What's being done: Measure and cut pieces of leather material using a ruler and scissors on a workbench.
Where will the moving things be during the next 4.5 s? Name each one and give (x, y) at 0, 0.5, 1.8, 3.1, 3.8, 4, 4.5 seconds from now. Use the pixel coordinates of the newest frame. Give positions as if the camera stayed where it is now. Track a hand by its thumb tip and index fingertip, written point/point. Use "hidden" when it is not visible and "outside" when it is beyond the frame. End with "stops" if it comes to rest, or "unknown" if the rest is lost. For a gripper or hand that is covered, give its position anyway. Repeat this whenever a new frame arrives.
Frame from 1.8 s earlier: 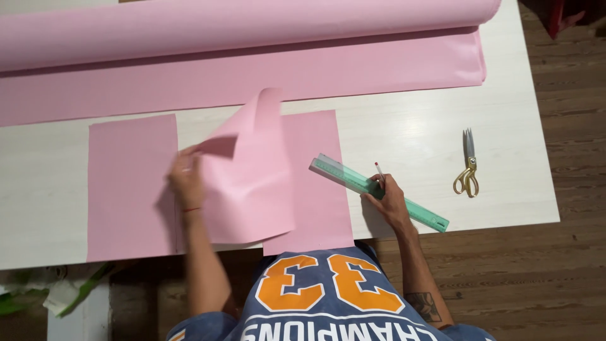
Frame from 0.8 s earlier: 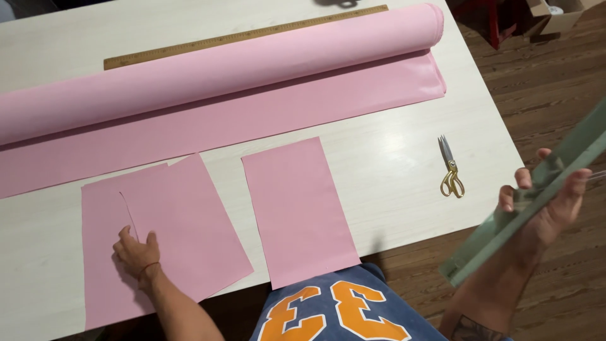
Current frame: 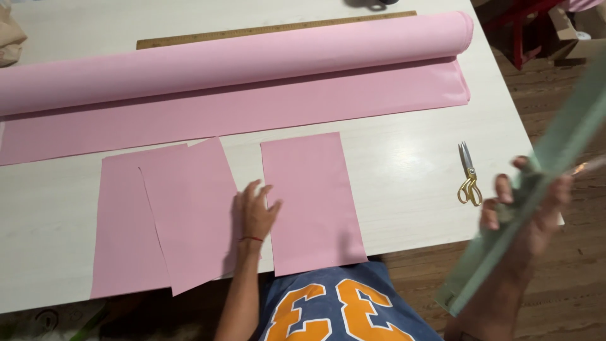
pink leather piece: (311, 202) (311, 202) (301, 200) (294, 209) stops
green plastic ruler: (533, 189) (389, 212) (384, 204) (377, 160) (376, 156) stops
clear pen with red end: (573, 171) (407, 184) (378, 182) (416, 156) (363, 167) stops
left hand: (279, 202)/(271, 188) (297, 204)/(286, 186) (303, 208)/(292, 184) (315, 190)/(308, 174) (324, 202)/(317, 176) stops
right hand: (567, 188)/(536, 162) (389, 187)/(391, 194) (364, 210)/(379, 200) (387, 147)/(403, 158) (347, 171)/(364, 173) (347, 169)/(360, 169) (348, 166)/(359, 168)

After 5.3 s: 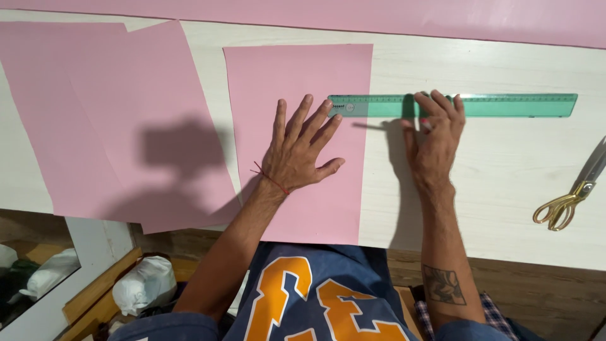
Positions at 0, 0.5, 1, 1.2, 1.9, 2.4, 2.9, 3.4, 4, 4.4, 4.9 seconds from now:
pink leather piece: (299, 144) (299, 144) (299, 144) (299, 144) (299, 144) (302, 147) (297, 143) (300, 167) stops
green plastic ruler: (452, 105) (448, 98) (448, 98) (448, 98) (448, 98) (436, 127) (412, 218) stops
clear pen with red end: (426, 125) (391, 85) (371, 87) (371, 87) (374, 87) (393, 180) (378, 257) (380, 253) (381, 254) (381, 253) (369, 200)
left hand: (342, 154)/(340, 115) (347, 157)/(339, 111) (346, 154)/(339, 108) (346, 155)/(338, 109) (347, 155)/(338, 110) (335, 146)/(328, 110) (327, 129)/(323, 97) (324, 221)/(328, 209) stops
right hand: (398, 116)/(418, 122) (366, 94)/(375, 83) (344, 97)/(362, 88) (345, 97)/(361, 89) (347, 97)/(362, 90) (392, 143)/(380, 124) (380, 226)/(366, 213) (382, 219)/(371, 207) (382, 218)/(372, 207) (382, 218)/(371, 205) (345, 198)/(353, 193)

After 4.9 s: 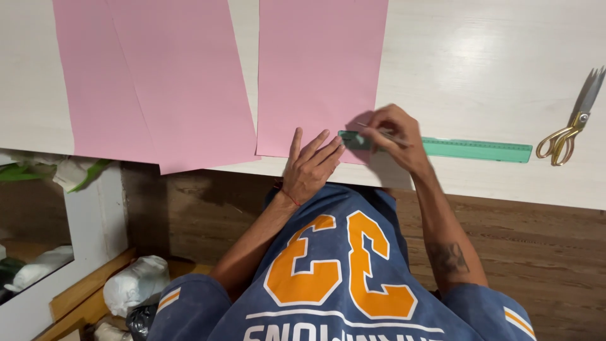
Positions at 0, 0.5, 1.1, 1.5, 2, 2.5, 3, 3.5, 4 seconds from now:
green plastic ruler: (434, 146) (434, 146) (434, 146) (434, 146) (434, 146) (444, 143) (345, 66) (343, 71) (341, 70)
clear pen with red end: (384, 134) (380, 131) (380, 132) (381, 131) (426, 146) (433, 146) (386, 71) (384, 110) (380, 110)
left hand: (338, 159)/(344, 146) (340, 156)/(345, 144) (339, 157)/(344, 145) (339, 157)/(345, 144) (340, 160)/(345, 148) (339, 169)/(349, 148) (349, 119)/(345, 72) (346, 121)/(346, 43) (341, 122)/(346, 43)
right hand: (360, 133)/(367, 129) (351, 133)/(363, 128) (352, 132)/(363, 129) (353, 131)/(364, 127) (418, 123)/(411, 108) (434, 144)/(437, 139) (374, 71)/(384, 53) (372, 115)/(380, 80) (367, 113)/(378, 76)

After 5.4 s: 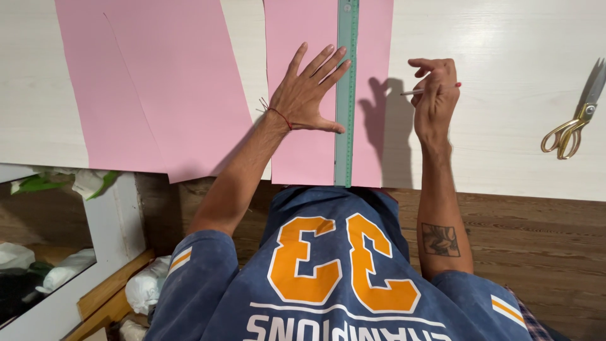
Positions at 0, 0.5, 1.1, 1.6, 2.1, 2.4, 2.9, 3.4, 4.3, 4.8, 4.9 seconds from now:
pink leather piece: (328, 87) (328, 87) (328, 87) (328, 87) (328, 87) (328, 87) (334, 98) (362, 87) (336, 90) (342, 78) (342, 78)
green plastic ruler: (346, 89) (346, 87) (345, 89) (345, 85) (345, 86) (339, 89) (269, 77) (251, 70) stops
clear pen with red end: (428, 90) (412, 65) (371, 9) (365, 137) (402, 190) (392, 148) (398, 149) (447, 126) (465, 92) stops
gold-handled scissors: (584, 114) (584, 114) (584, 114) (584, 114) (584, 114) (584, 114) (584, 114) (584, 114) (555, 128) (567, 144) (571, 160)
left hand: (345, 137)/(347, 63) (345, 135)/(348, 63) (345, 137)/(347, 63) (346, 134)/(348, 61) (346, 132)/(348, 58) (341, 131)/(342, 61) (273, 111)/(266, 49) (304, 95)/(308, 47) (338, 179)/(342, 162) (346, 210)/(327, 208) (353, 200)/(339, 205)
right hand: (439, 70)/(409, 64) (404, 56)/(412, 54) (370, 2)/(377, 3) (358, 133)/(368, 138) (396, 177)/(400, 169) (382, 178)/(366, 139) (386, 167)/(374, 144) (424, 147)/(410, 127) (517, 158)/(531, 157) (530, 164)/(555, 164) (519, 166)/(544, 164)

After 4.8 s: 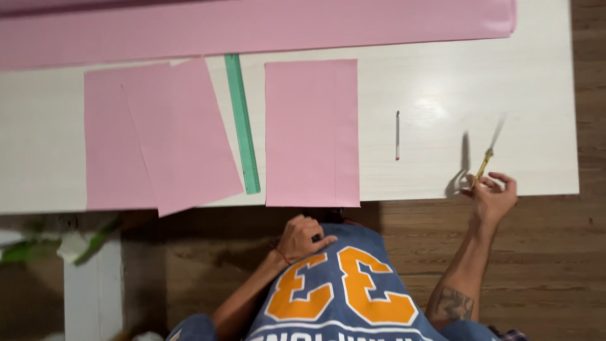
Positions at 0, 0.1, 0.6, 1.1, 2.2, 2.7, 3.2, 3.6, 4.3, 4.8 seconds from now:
pink leather piece: (312, 134) (312, 134) (312, 134) (308, 122) (300, 143) stops
gold-handled scissors: (488, 156) (491, 167) (383, 221) (358, 225) (333, 211) stops
left hand: (334, 239)/(317, 241) (339, 230)/(327, 237) (324, 184)/(334, 190) (318, 180)/(325, 188) (331, 187)/(330, 193) (329, 187)/(330, 193) (328, 186)/(330, 194) (329, 186)/(330, 193) (328, 190)/(330, 197) (329, 193)/(331, 199)
right hand: (474, 175)/(492, 172) (465, 178)/(483, 174) (370, 225)/(347, 243) (346, 233)/(346, 257) (337, 223)/(336, 231) stops

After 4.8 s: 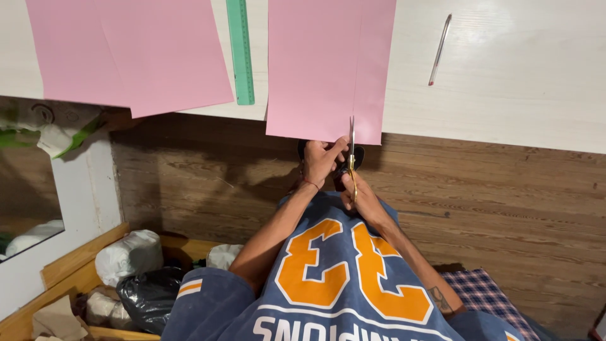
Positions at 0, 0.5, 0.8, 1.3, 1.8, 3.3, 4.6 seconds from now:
pink leather piece: (329, 64) (326, 67) (326, 69) (327, 70) (332, 69) (337, 73) (335, 81)
gold-handled scissors: (351, 160) (351, 158) (352, 156) (353, 153) (355, 153) (361, 145) (359, 142)
left hand: (345, 139)/(345, 148) (347, 140)/(346, 149) (347, 141)/(346, 149) (346, 144)/(345, 154) (347, 149)/(344, 161) (349, 157)/(344, 166) (347, 170)/(339, 168)
right hand: (346, 174)/(346, 186) (345, 173)/(344, 184) (346, 171)/(345, 181) (346, 167)/(345, 177) (352, 161)/(346, 171) (358, 153)/(346, 164) (356, 149)/(350, 165)

